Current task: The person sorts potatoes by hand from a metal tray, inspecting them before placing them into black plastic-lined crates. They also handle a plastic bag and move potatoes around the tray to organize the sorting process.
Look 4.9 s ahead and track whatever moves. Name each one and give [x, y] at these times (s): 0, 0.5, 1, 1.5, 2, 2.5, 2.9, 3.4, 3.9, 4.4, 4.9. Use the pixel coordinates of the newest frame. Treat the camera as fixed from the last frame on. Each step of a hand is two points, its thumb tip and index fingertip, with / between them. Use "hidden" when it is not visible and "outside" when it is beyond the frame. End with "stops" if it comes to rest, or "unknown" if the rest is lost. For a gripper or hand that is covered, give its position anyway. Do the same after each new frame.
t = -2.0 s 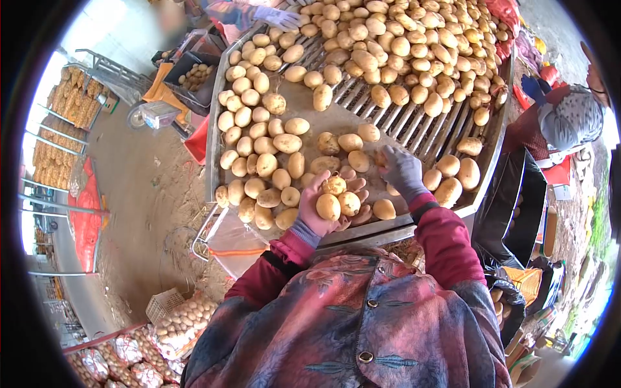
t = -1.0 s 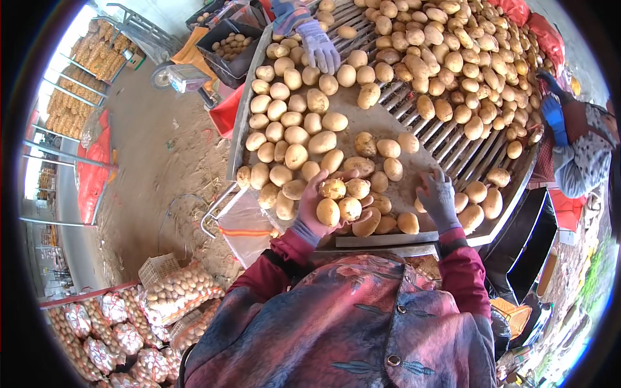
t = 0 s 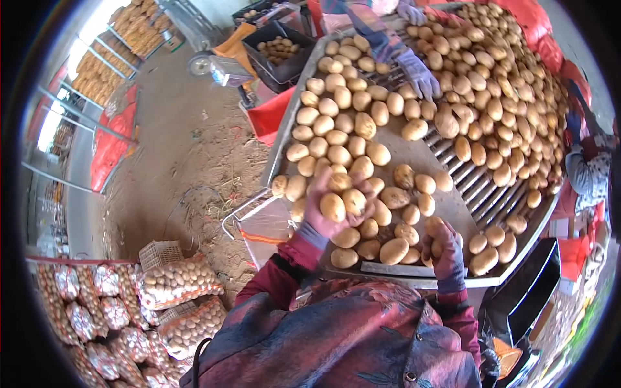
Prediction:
handful of round potatoes: [343, 197] [290, 122] [439, 258] [474, 297] [503, 325] [556, 334] hidden hidden hidden hidden hidden
small yellow potato: [434, 227] [436, 221] [465, 256] [492, 308] [459, 335] [467, 342] [479, 318] [405, 251] [317, 179] hidden hidden
blemished brown potato: [395, 197] [395, 197] [395, 197] [395, 197] [395, 197] [395, 197] [395, 197] [395, 197] [395, 197] [395, 197] [385, 177]
left hand: [326, 167]/[362, 176] [278, 104]/[298, 104] [442, 256]/[455, 238] [481, 267]/[479, 284] [513, 305]/[504, 319] [546, 328]/[537, 330] [498, 310]/[493, 312] [396, 245]/[415, 240] [316, 174]/[316, 167] [397, 191]/[395, 173] [398, 190]/[382, 176]
right hand: [444, 227]/[428, 227] [442, 225]/[433, 213] [486, 237]/[466, 224] [497, 319]/[503, 298] [464, 338]/[465, 332] [474, 345]/[475, 338] [484, 325]/[492, 313] [453, 254]/[465, 235] stops

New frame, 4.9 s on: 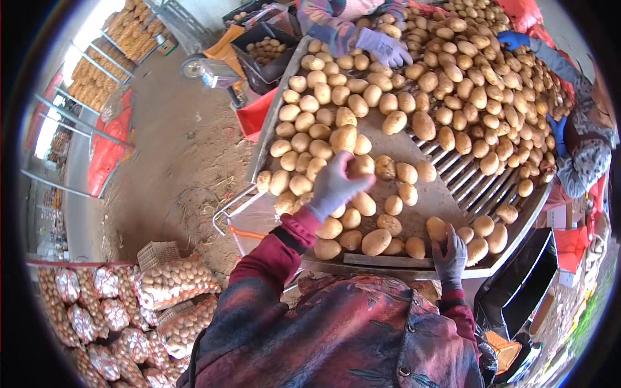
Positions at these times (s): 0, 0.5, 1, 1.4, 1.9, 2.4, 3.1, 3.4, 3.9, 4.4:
blemished brown potato: [361, 167] [253, 119] hidden hidden hidden hidden hidden hidden hidden hidden
smooth oval potato: [437, 229] [437, 229] [437, 229] [437, 229] [434, 232] [406, 215] [417, 211] stops
left hand: [373, 178]/[358, 166] [282, 111]/[276, 105] [362, 257]/[365, 231] [322, 213]/[307, 194] [348, 223]/[342, 200] [368, 237]/[369, 213] [382, 199]/[383, 179] [385, 181]/[382, 175] [312, 225]/[316, 219] [383, 220]/[389, 219]
right hand: [435, 244]/[450, 224] [437, 242]/[451, 222] [435, 242]/[449, 223] [436, 242]/[450, 222] [429, 246]/[446, 223] [415, 237]/[428, 214] [423, 249]/[429, 239] [399, 262]/[399, 252] [368, 252]/[373, 237] [401, 239]/[411, 216]

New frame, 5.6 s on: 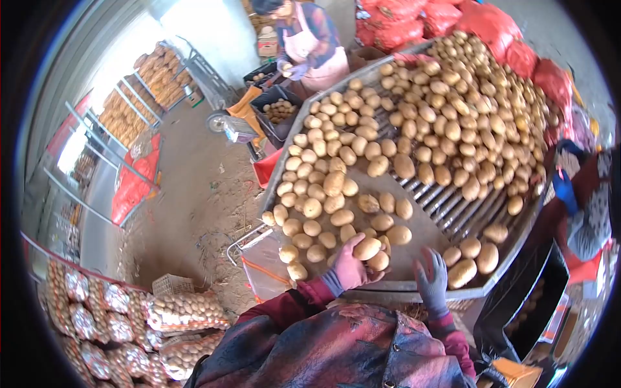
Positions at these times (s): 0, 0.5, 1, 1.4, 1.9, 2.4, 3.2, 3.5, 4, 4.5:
smooth oval potato: [399, 235] [399, 235] [399, 235] [399, 235] [353, 230] hidden hidden hidden hidden hidden
pair of pale potatoes: [372, 253] [261, 91] hidden hidden hidden hidden hidden hidden hidden hidden
large oblong potato: [334, 183] [334, 183] [334, 183] [334, 183] [334, 183] [334, 183] [337, 176] [383, 246] [390, 267] [406, 270]
left hand: [360, 233]/[383, 244] [249, 104]/[257, 114] [360, 219]/[355, 196] [325, 258]/[319, 251] [332, 274]/[327, 251] [321, 221]/[313, 203] [345, 184]/[338, 163] [385, 257]/[392, 230] [390, 278]/[398, 255] [407, 279]/[411, 258]
right hand: [416, 265]/[424, 249] [410, 275]/[418, 262] [409, 274]/[417, 263] [399, 270]/[410, 244] [348, 250]/[358, 218] [387, 178]/[390, 158] [387, 235]/[390, 212] [393, 278]/[400, 261] [424, 272]/[433, 252] [424, 252]/[434, 237]

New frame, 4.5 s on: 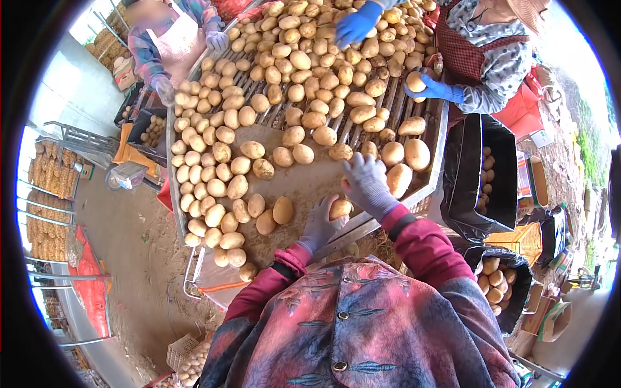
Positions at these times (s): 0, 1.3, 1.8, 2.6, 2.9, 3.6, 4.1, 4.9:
large pale long potato: [398, 180] [351, 181] [351, 181] [351, 181] [351, 181] hidden hidden hidden
left hand: [346, 217]/[337, 195] [333, 231]/[331, 203] [314, 233]/[313, 212] [303, 233]/[301, 215] [291, 198]/[285, 180] [243, 206]/[265, 209] [237, 204]/[258, 205] [238, 205]/[258, 191]
right hand: [346, 183]/[346, 163] [364, 160]/[366, 145] [373, 140]/[373, 110] [365, 146]/[362, 124] [356, 146]/[348, 126] [279, 144]/[276, 121] [309, 162]/[302, 138] [279, 164]/[277, 143]

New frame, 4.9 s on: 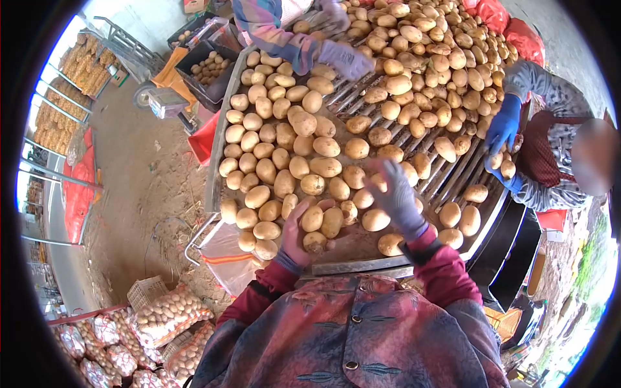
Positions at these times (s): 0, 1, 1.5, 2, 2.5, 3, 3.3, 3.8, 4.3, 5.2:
handful of brownish potatoes: [320, 227] [216, 105] hidden hidden hidden hidden hidden hidden hidden hidden
left hand: [308, 213]/[329, 202] [191, 94]/[212, 93] [257, 136]/[279, 138] [214, 160]/[229, 155] [306, 186]/[295, 159] [269, 248]/[267, 224] [271, 262]/[267, 245] [318, 270]/[317, 253] [321, 267]/[315, 248] [286, 164]/[270, 143]
right hand: [363, 185]/[370, 161] [371, 144]/[373, 122] [372, 139]/[377, 119] [327, 218]/[327, 190] [355, 256]/[357, 235] [368, 246]/[370, 224] [353, 228]/[349, 195] [379, 216]/[383, 193] [340, 218]/[344, 201] [366, 251]/[361, 234]

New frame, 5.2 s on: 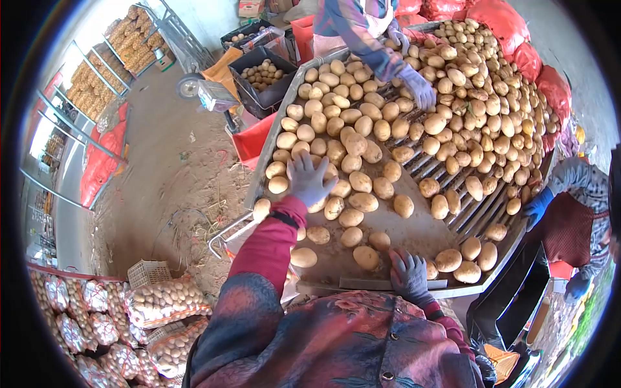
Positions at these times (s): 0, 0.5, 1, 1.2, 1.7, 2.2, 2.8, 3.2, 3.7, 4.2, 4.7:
rough oval potato: hidden hidden hidden hidden hidden [382, 151] [374, 164] [273, 156] hidden hidden hidden
plump tan potato: hidden hidden hidden hidden hidden hidden hidden hidden [380, 186] [379, 201] [348, 232]
long tan potato: hidden hidden hidden hidden [409, 195] [409, 195] [409, 195] [409, 195] [409, 195] [408, 194] [377, 192]
left hand: [333, 178]/[322, 156] [334, 226]/[332, 208] [328, 118]/[313, 100] [325, 152]/[323, 127] [366, 159]/[361, 131] [386, 163]/[386, 149] [378, 175]/[377, 146] [286, 163]/[266, 143] [380, 198]/[383, 172] [382, 200]/[386, 187] [355, 217]/[364, 196]
right hand: [393, 270]/[393, 253] [397, 268]/[396, 253] [397, 266]/[395, 249] [397, 265]/[395, 249] [397, 267]/[396, 250] [397, 269]/[398, 251] [396, 269]/[394, 253] [395, 269]/[392, 252] [396, 269]/[395, 252] [410, 210]/[408, 187] [379, 205]/[374, 176]

